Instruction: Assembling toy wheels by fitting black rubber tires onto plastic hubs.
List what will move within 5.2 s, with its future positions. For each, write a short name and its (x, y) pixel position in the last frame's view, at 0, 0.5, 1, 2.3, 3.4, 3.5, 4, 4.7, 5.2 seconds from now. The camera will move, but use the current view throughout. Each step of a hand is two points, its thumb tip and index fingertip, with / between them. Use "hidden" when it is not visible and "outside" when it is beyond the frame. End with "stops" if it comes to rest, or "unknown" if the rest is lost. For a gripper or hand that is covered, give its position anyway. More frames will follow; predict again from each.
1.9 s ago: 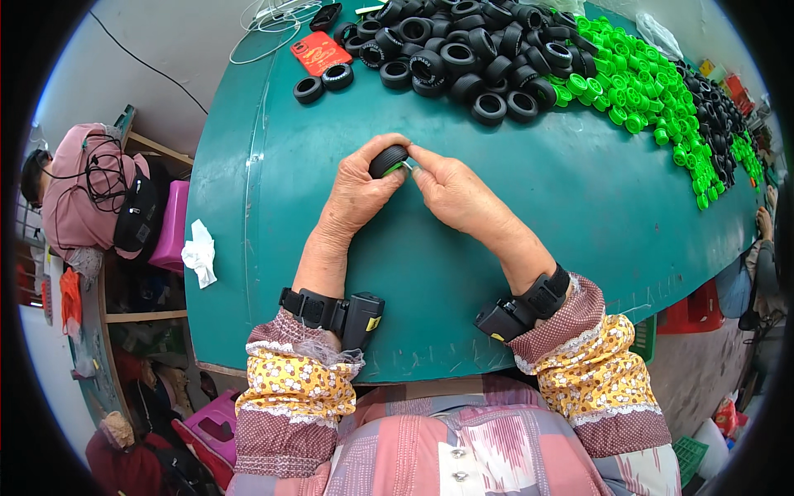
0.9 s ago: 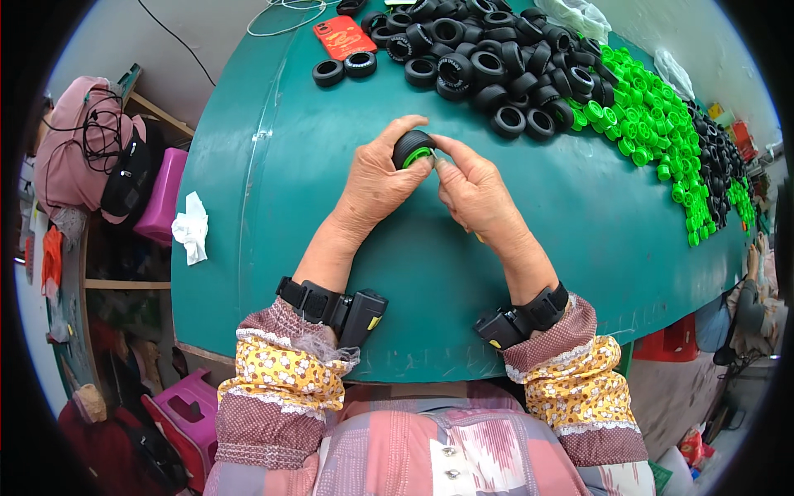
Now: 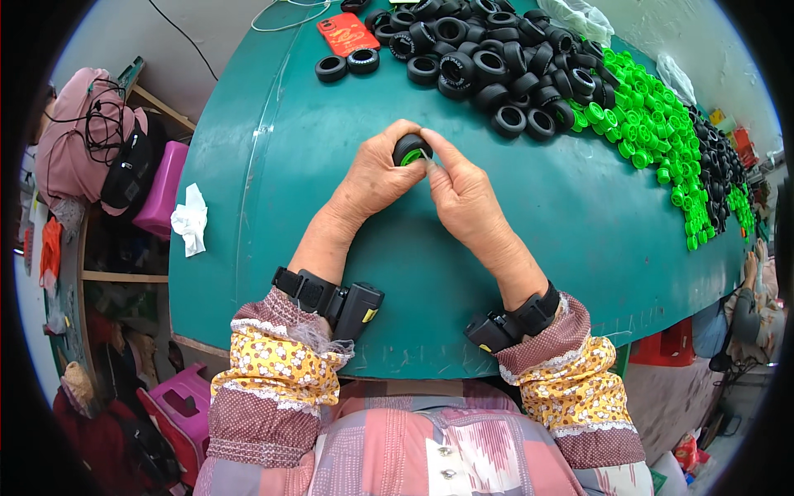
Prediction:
black toy tire with green hub: (412, 151) (409, 152) (408, 145) (412, 155) (410, 152) (417, 153) (433, 163) (441, 160) (413, 152)
yellow-handled screwdriver: (428, 160) (425, 159) (429, 152) (424, 165) (518, 162) stops
left hand: (423, 164)/(420, 141) (422, 162)/(422, 141) (422, 153)/(421, 137) (419, 163)/(422, 138) (396, 120)/(408, 141) (406, 124)/(408, 143) (430, 134)/(428, 143) (431, 130)/(433, 145) (405, 118)/(408, 147)
right hand: (429, 167)/(427, 138) (430, 167)/(426, 137) (435, 163)/(431, 137) (427, 170)/(425, 141) (428, 151)/(416, 157) (422, 154)/(412, 157) (445, 144)/(425, 165) (463, 135)/(439, 163) (427, 145)/(416, 162)

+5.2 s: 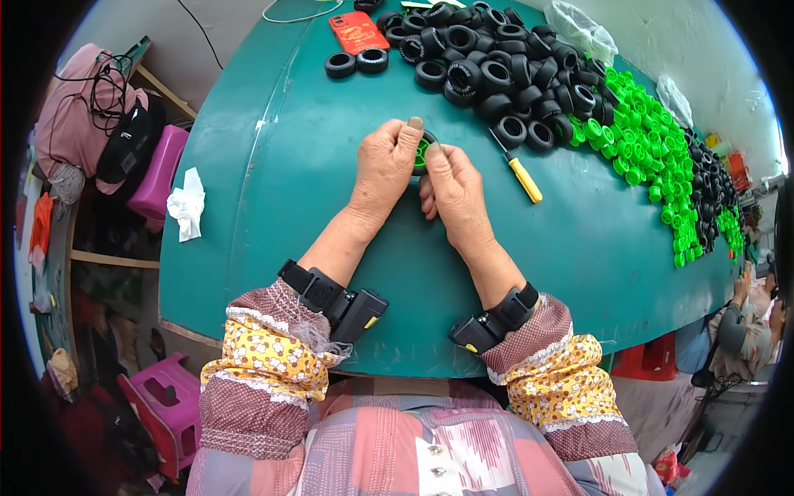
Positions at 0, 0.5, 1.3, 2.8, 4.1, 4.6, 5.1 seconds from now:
black toy tire with green hub: (422, 153) (433, 163) (419, 154) (441, 170) (436, 166) (443, 164) (415, 155)
left hand: (417, 118)/(416, 147) (426, 127)/(426, 147) (412, 113)/(416, 137) (440, 129)/(439, 162) (436, 127)/(427, 156) (437, 123)/(441, 154) (408, 113)/(416, 146)
right hand: (436, 147)/(423, 163) (454, 144)/(434, 170) (437, 153)/(420, 164) (467, 145)/(437, 172) (457, 146)/(438, 175) (469, 143)/(445, 170) (438, 152)/(419, 173)

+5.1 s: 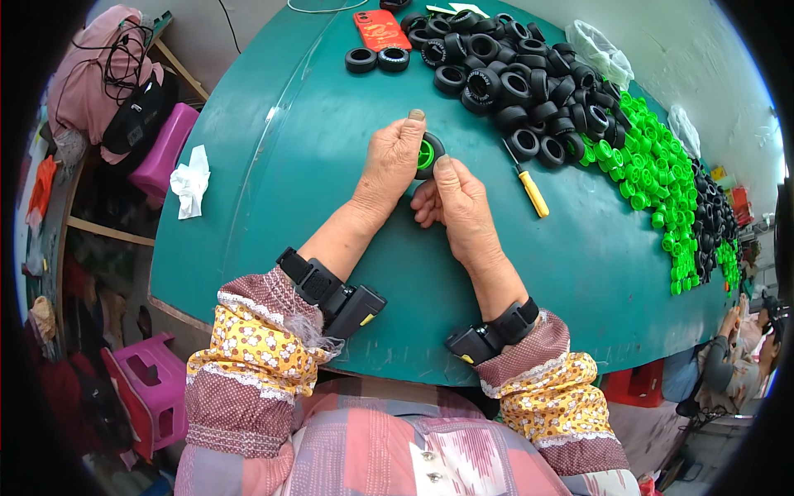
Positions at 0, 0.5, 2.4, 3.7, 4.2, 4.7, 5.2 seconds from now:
black toy tire with green hub: (426, 155) (442, 173) (431, 180) (442, 169) (434, 168) (427, 170) (439, 172)
left hand: (423, 112)/(427, 146) (446, 127)/(433, 155) (428, 129)/(449, 150) (438, 136)/(449, 146) (435, 135)/(457, 149) (424, 136)/(441, 152) (432, 132)/(449, 146)
right hand: (450, 155)/(427, 174) (457, 153)/(439, 173) (412, 205)/(435, 148) (422, 191)/(450, 142) (423, 197)/(447, 139) (415, 198)/(442, 141) (422, 191)/(445, 143)

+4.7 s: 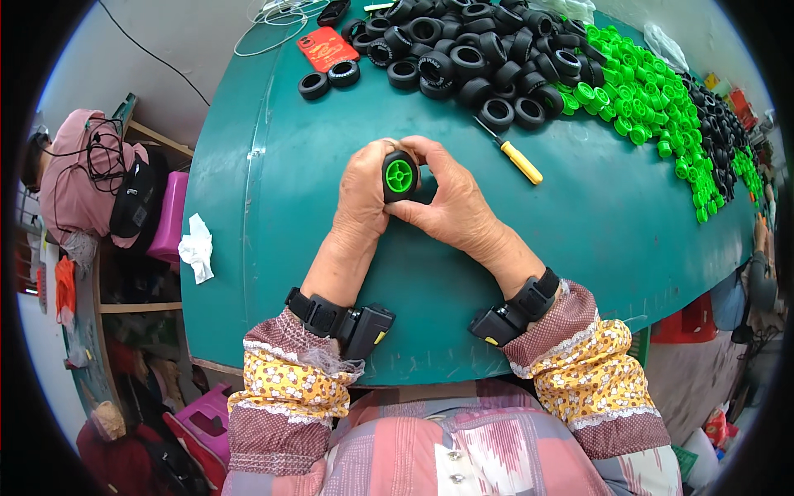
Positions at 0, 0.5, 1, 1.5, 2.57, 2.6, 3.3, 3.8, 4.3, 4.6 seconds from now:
black toy tire with green hub: (399, 176) (412, 174) (401, 171) (407, 179) (422, 159) (422, 160) (415, 166) (423, 162) (413, 153) (421, 159)
left hand: (386, 144)/(408, 154) (393, 137)/(416, 144) (384, 139)/(413, 150) (389, 135)/(407, 143) (401, 143)/(413, 146) (401, 144)/(412, 146) (412, 153)/(415, 148) (421, 151)/(416, 148) (414, 147)/(411, 144) (428, 158)/(427, 146)
right hand: (397, 206)/(404, 143) (400, 198)/(408, 144) (400, 201)/(405, 148) (406, 204)/(402, 155) (441, 142)/(418, 149) (442, 140)/(419, 147) (423, 153)/(413, 154) (429, 150)/(425, 144) (434, 146)/(422, 151) (437, 143)/(428, 156)

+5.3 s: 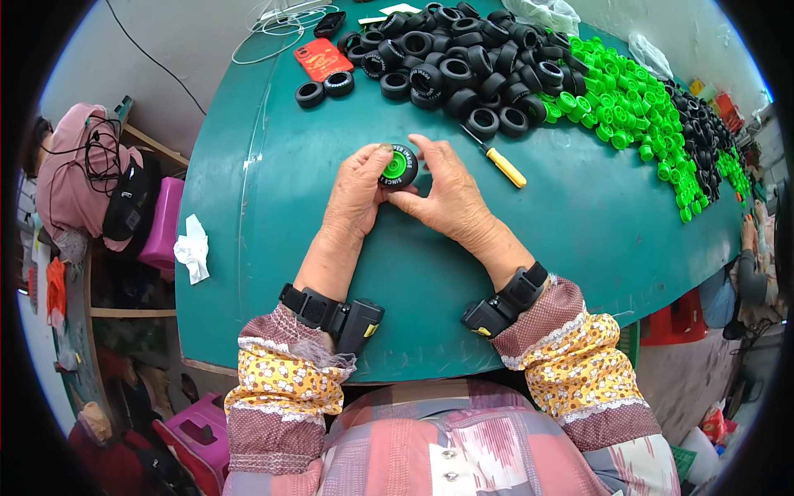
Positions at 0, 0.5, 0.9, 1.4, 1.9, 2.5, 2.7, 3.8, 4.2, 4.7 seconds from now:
black toy tire with green hub: (396, 166) (399, 170) (397, 180) (400, 182) (407, 166) (396, 155) (415, 164) (441, 176) (441, 174) (428, 166)
left hand: (390, 148)/(402, 149) (381, 135)/(411, 146) (388, 143)/(408, 148) (412, 176)/(425, 163) (380, 141)/(409, 148) (415, 168)/(398, 136) (428, 181)/(415, 135) (452, 200)/(436, 155) (452, 200)/(436, 156) (435, 181)/(422, 136)
right hand: (396, 197)/(413, 141) (386, 206)/(397, 147) (385, 212)/(391, 157) (390, 212)/(391, 161) (391, 194)/(408, 139) (427, 146)/(421, 140) (439, 136)/(413, 149) (447, 141)/(431, 155) (444, 139)/(426, 157) (446, 126)/(415, 164)

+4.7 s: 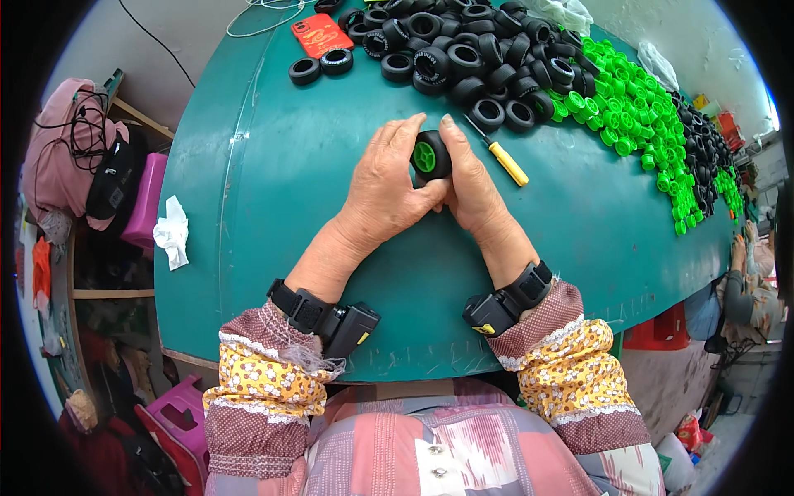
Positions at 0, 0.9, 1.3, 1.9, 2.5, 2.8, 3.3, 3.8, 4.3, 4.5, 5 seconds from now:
black toy tire with green hub: (429, 156) (400, 132) (414, 153) (414, 159) (428, 150) (421, 151) (629, 233) hidden hidden hidden hidden
green plastic wheel hub: hidden hidden (647, 162) (647, 162) (647, 162) (647, 162) (647, 162) (647, 162) (647, 162) (615, 147) (544, 113)
left hand: (436, 174)/(426, 125) (403, 149)/(407, 120) (383, 142)/(419, 138) (409, 141)/(421, 146) (407, 146)/(418, 150) (407, 147)/(418, 149) (416, 153)/(426, 157) (416, 150)/(422, 153) (410, 174)/(417, 174) (409, 179)/(416, 180) (421, 176)/(428, 177)
right hand: (453, 116)/(415, 153) (449, 122)/(428, 129) (396, 184)/(416, 130) (398, 179)/(418, 133) (406, 171)/(430, 129) (406, 172)/(426, 128) (606, 241)/(635, 220) (647, 324)/(658, 321) (621, 179)/(630, 171) (611, 152)/(626, 145) (530, 127)/(557, 127)

